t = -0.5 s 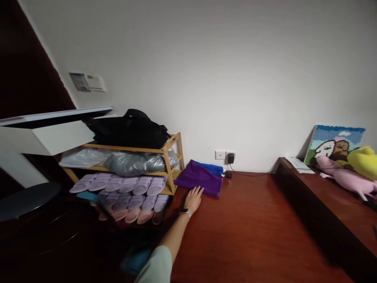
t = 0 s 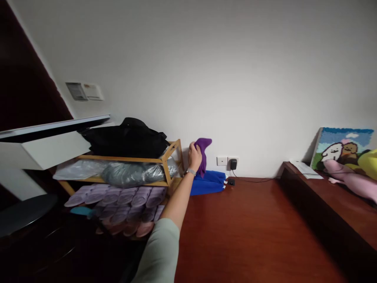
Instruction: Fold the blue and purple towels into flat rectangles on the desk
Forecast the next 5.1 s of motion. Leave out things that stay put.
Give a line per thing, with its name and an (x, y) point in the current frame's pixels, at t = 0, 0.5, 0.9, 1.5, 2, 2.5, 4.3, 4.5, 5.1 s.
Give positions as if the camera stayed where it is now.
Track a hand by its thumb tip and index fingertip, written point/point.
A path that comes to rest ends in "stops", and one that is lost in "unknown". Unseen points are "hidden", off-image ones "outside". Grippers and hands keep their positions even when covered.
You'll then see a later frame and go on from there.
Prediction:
purple towel: (202, 153) (238, 246) (233, 249) (234, 259) outside outside hidden (253, 266) (240, 249)
left hand: (197, 147)/(197, 144) (220, 204)/(223, 200) (213, 224)/(216, 217) (214, 231)/(226, 225) outside outside unknown

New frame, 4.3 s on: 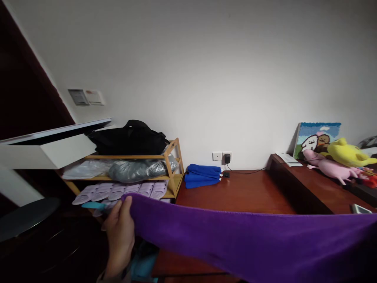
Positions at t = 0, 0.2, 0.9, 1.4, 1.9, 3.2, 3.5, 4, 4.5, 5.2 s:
purple towel: hidden (244, 236) (236, 228) (238, 233) stops

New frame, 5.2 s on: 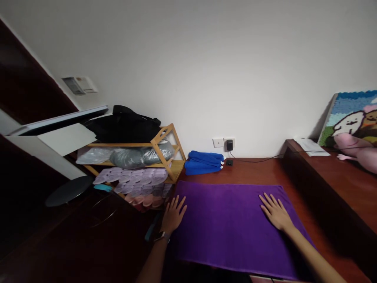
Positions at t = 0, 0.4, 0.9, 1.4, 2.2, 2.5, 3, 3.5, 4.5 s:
purple towel: (230, 222) (230, 222) (237, 219) (226, 217) (205, 220) (203, 219) (198, 228) (198, 242) (245, 242)
left hand: (185, 207)/(185, 198) (234, 215)/(236, 213) unknown
right hand: (262, 207)/(261, 197) (285, 190)/(283, 188) (282, 189)/(280, 189) (249, 171)/(248, 173) (181, 189)/(180, 188) (178, 190)/(179, 189) (170, 198)/(175, 195) (257, 209)/(254, 185) (345, 235)/(340, 214)

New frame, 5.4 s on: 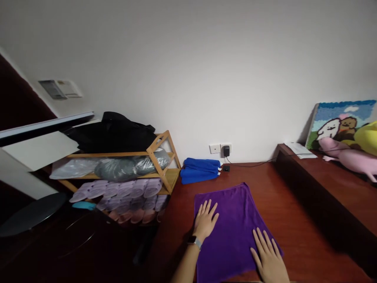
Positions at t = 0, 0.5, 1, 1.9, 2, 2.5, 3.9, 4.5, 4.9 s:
left hand: (217, 215)/(217, 204) (223, 235)/(222, 225) (226, 226)/(223, 213) (216, 196)/(214, 188) (215, 196)/(212, 189) (230, 197)/(229, 189) (220, 199)/(218, 191) (214, 198)/(212, 190) (216, 197)/(214, 189)

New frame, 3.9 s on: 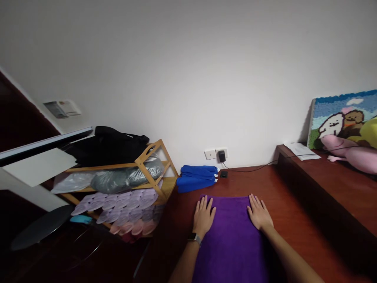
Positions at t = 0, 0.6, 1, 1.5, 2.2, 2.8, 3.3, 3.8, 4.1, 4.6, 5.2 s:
left hand: (216, 209)/(214, 199) (210, 208)/(208, 199) (212, 206)/(210, 198) (226, 207)/(225, 198) (212, 208)/(210, 199) (240, 224)/(239, 211) (211, 226)/(209, 214) (251, 245)/(249, 228) (213, 252)/(210, 235) (204, 258)/(202, 240) (250, 281)/(247, 254)

